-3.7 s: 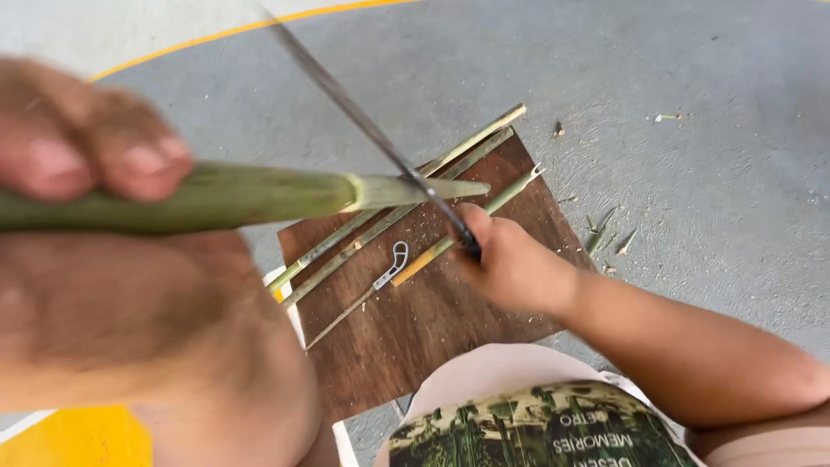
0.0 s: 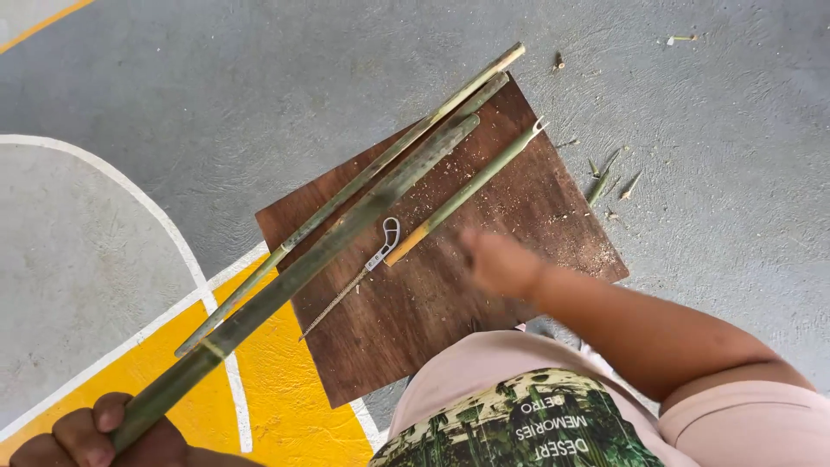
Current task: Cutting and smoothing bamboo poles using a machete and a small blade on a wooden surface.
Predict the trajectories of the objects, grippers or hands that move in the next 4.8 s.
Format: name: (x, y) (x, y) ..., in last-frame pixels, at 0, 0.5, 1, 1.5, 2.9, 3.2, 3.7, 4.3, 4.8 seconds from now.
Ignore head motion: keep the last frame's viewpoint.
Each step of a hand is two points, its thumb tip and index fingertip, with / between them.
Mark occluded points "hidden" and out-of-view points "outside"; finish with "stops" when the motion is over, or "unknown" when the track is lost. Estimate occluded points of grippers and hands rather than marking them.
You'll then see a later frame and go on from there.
machete: (421, 208) (465, 179) (485, 176) (610, 146) (584, 146) (586, 150) (573, 159) (487, 233) (429, 254)
long green bamboo pole: hidden (250, 308) (231, 350) (328, 247) (333, 233) (318, 233) stops
long bamboo pole with split tip: (311, 241) (311, 241) (311, 241) (311, 241) (311, 241) (311, 241) (235, 188) (137, 121) (201, 250)
right hand: (467, 274)/(458, 260) (466, 242)/(474, 232) (529, 221)/(537, 214) (635, 193)/(649, 187) (630, 211)/(640, 207) (633, 214)/(643, 210) (627, 224)/(636, 220) (570, 271)/(579, 264) (507, 273)/(513, 258)

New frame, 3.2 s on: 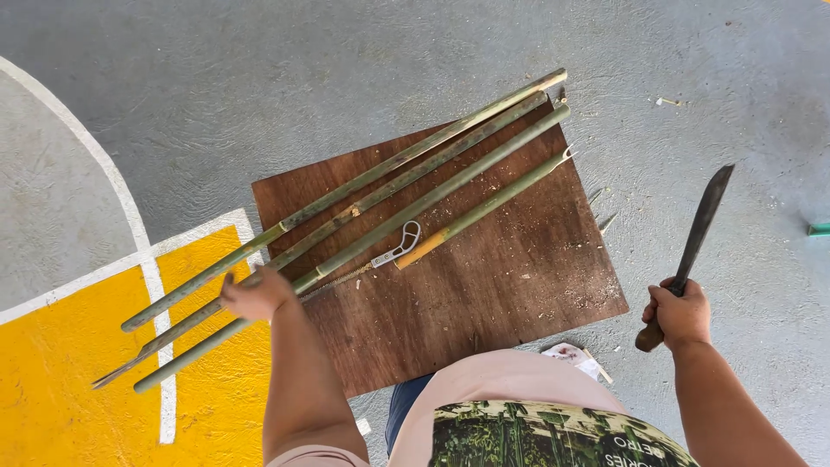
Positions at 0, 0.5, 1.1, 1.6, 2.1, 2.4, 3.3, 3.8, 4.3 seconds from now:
machete: (694, 246) (668, 246) (547, 289) (490, 311) (486, 332) (516, 347) stops
long bamboo pole with split tip: (344, 218) (342, 216) (357, 184) (339, 291) (402, 310) (343, 199) (278, 330) (348, 401) (381, 393)
left hand: (253, 285)/(243, 296) (331, 240)/(318, 218) (319, 233)/(309, 213) (339, 296)/(336, 271) (401, 301)/(398, 278) (367, 188)/(353, 161) (49, 324)/(120, 320) (133, 315)/(188, 316) (373, 379)/(339, 363)
right hand: (653, 288)/(662, 286) (643, 295)/(651, 293) (577, 325)/(585, 319) (518, 315)/(526, 300) (539, 290)/(552, 273) (548, 293)/(559, 278) (557, 283)/(520, 249) (546, 268)/(525, 261) (584, 252)/(564, 255)

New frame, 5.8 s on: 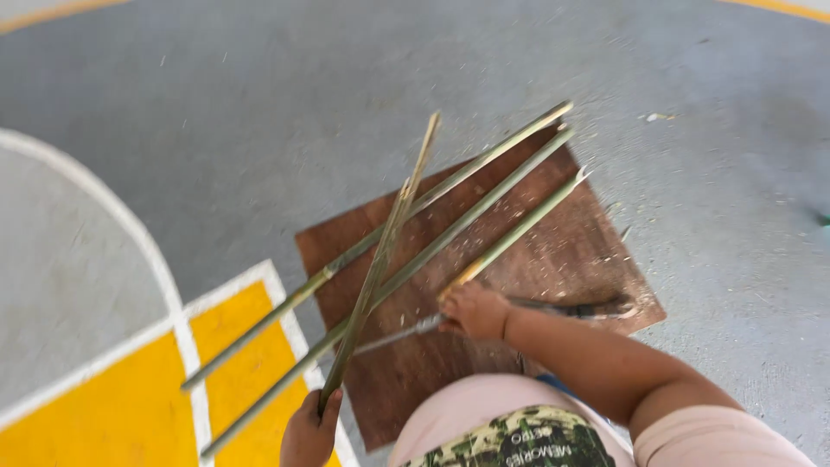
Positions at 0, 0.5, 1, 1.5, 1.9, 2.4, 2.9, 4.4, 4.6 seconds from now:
small saw with gray handle: (415, 328) (595, 290) (638, 285) (604, 242) (647, 238) (647, 243) (653, 274) (540, 281) (543, 286)
long bamboo pole with split tip: (348, 344) (377, 311) (438, 318) (445, 321) (449, 320) (457, 319) (473, 315) (473, 308) (480, 316)
left hand: (337, 392)/(328, 400) (361, 355)/(350, 349) (431, 337)/(414, 338) (440, 341)/(422, 347) (446, 339)/(425, 339) (456, 331)/(435, 332) (475, 321)/(450, 333) (476, 318)/(454, 318) (484, 324)/(463, 323)
right hand: (444, 322)/(449, 306) (575, 307)/(579, 296) (601, 301)/(610, 306) (578, 290)/(584, 301) (621, 275)/(626, 287) (626, 287)/(633, 301) (633, 306)/(641, 316) (555, 327)/(557, 327) (562, 330)/(562, 330)

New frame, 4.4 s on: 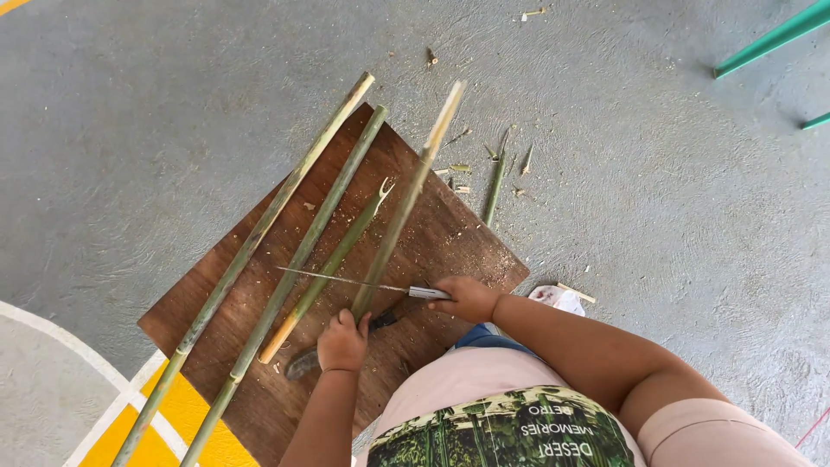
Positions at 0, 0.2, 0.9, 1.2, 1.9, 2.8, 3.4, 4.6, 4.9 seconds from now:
small saw with gray handle: (383, 287) (387, 292) (492, 224) (494, 218) (494, 219) (498, 224) (497, 221) (487, 224) (488, 228)
long green bamboo pole: (285, 285) (285, 285) (285, 285) (285, 285) (296, 271) (274, 228) stops
long bamboo pole with split tip: (358, 309) (365, 315) (378, 268) (367, 267) (359, 280) stops
long mottled pale bamboo pole: (236, 267) (236, 267) (236, 267) (236, 267) (236, 267) (250, 241) (272, 266) (259, 242) (259, 242)
left hand: (367, 314)/(346, 322) (375, 319)/(354, 324) (386, 278)/(366, 275) (377, 275)/(362, 262) (300, 279)/(296, 259) (281, 225)/(244, 214) (317, 248)/(288, 242) (428, 221)/(413, 215) (427, 221)/(412, 215)
right hand: (432, 308)/(441, 302) (439, 310)/(446, 304) (519, 268)/(516, 241) (518, 267)/(514, 241) (523, 267)/(518, 241) (525, 269)/(519, 243) (523, 268)/(518, 242) (519, 273)/(512, 246) (519, 274)/(511, 248)

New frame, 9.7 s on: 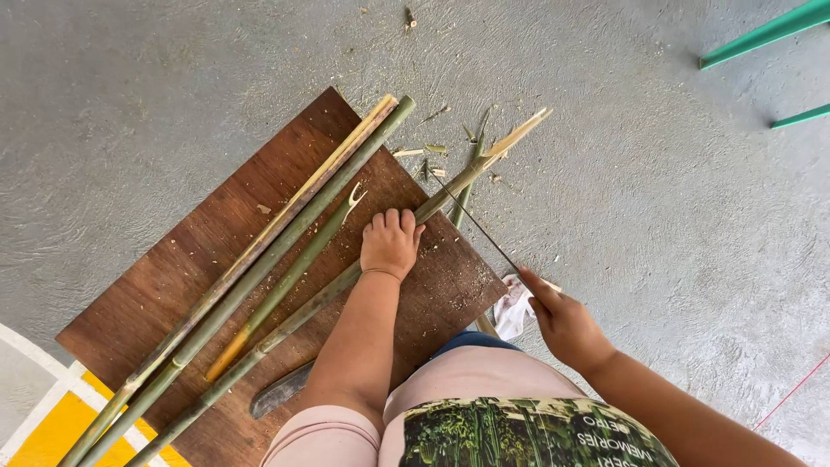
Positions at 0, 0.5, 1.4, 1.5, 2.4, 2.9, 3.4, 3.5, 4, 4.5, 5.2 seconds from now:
small saw with gray handle: (495, 246) (475, 222) (476, 226) (453, 196) (480, 228) (450, 197) (463, 211) (447, 189) (480, 229) (505, 261) (500, 242)
long bamboo pole with split tip: (335, 287) (337, 285) (338, 284) (337, 282) (339, 278) (340, 279) (342, 280) (339, 276) (340, 277) (341, 280) (342, 271)
right hand: (526, 297)/(516, 263) (506, 276)/(498, 246) (511, 275)/(501, 245) (491, 256)/(483, 227) (508, 276)/(518, 277) (477, 239)/(487, 241) (489, 251)/(499, 252) (475, 236)/(486, 238) (510, 274)/(519, 271) (531, 298)/(539, 298) (527, 287)/(531, 280)

